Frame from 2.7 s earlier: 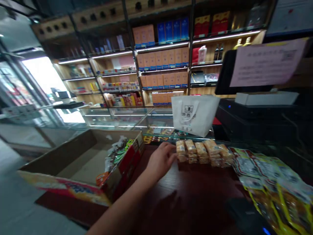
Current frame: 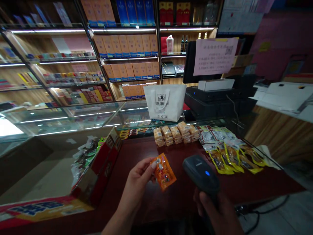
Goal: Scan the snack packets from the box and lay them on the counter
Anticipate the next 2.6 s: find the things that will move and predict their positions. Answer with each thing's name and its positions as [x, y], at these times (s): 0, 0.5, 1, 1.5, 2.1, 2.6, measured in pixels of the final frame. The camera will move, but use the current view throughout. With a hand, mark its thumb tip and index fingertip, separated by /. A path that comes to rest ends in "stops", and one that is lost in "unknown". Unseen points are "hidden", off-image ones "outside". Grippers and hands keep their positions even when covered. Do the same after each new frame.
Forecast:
black handheld barcode scanner: [202, 174] [199, 172] [209, 168] [210, 172] [214, 174] [241, 172]
orange snack packet: [163, 171] [186, 178] [200, 166] [195, 153] [205, 150] [211, 144]
left hand: [157, 164]/[157, 160] [178, 180]/[173, 168] [191, 190]/[188, 175] [181, 170]/[176, 173] [185, 167]/[180, 169] [193, 155]/[190, 153]
right hand: [200, 191]/[197, 201] [187, 187]/[190, 183] [195, 179]/[197, 181] [203, 185]/[201, 195] [215, 186]/[209, 203] [245, 181]/[227, 183]

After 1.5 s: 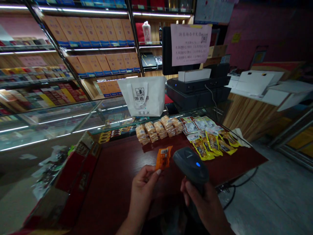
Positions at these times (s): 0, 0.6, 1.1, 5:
black handheld barcode scanner: [191, 166] [195, 167] [219, 160] hidden
orange snack packet: [164, 158] [168, 154] [179, 143] [183, 141]
left hand: [163, 170]/[159, 173] [168, 165]/[163, 168] [177, 150]/[175, 147] [64, 203]/[59, 203]
right hand: [184, 182]/[184, 191] [196, 180]/[191, 196] [221, 169]/[208, 172] unknown

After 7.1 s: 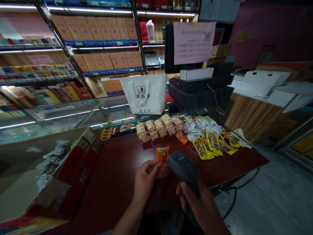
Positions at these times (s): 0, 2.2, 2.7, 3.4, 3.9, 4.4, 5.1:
black handheld barcode scanner: [183, 167] hidden hidden [172, 163] [180, 161] [177, 163] [178, 166]
orange snack packet: [162, 157] [174, 143] stops
orange snack packet: hidden hidden [15, 188] [148, 191] [162, 191] [157, 182] [157, 187]
left hand: [163, 164]/[159, 165] [34, 217]/[38, 216] [10, 186]/[18, 184] [131, 211]/[139, 211] [149, 201]/[155, 198] [146, 181]/[150, 185] [141, 180]/[142, 186]

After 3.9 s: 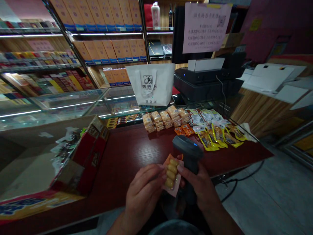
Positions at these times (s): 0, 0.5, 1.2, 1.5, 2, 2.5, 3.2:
black handheld barcode scanner: [188, 149] [185, 151] [187, 153] [183, 155] [189, 153] [189, 154] [181, 160]
orange snack packet: [172, 174] [166, 167] [167, 171] [165, 172] [168, 166] [167, 158] [159, 148]
left hand: [160, 182]/[167, 179] [157, 165]/[159, 169] [153, 164]/[152, 169] [154, 163]/[155, 169] [149, 162]/[161, 161] [168, 166]/[166, 164] [160, 157]/[159, 154]
right hand: [178, 165]/[179, 160] [174, 167]/[178, 162] [177, 171]/[176, 164] [175, 173]/[177, 174] [177, 169]/[178, 163] [177, 168]/[181, 170] [178, 176]/[174, 181]

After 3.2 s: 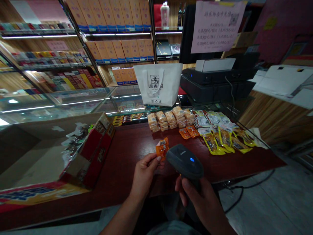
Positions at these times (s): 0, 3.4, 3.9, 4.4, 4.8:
black handheld barcode scanner: [185, 162] hidden hidden [197, 163] [213, 160]
orange snack packet: [162, 148] [200, 144] stops
orange snack packet: hidden hidden [42, 161] [144, 178] [187, 191]
left hand: [163, 158]/[162, 154] [68, 179]/[68, 177] [33, 161]/[24, 162] [143, 163]/[142, 166] [189, 183]/[184, 177]

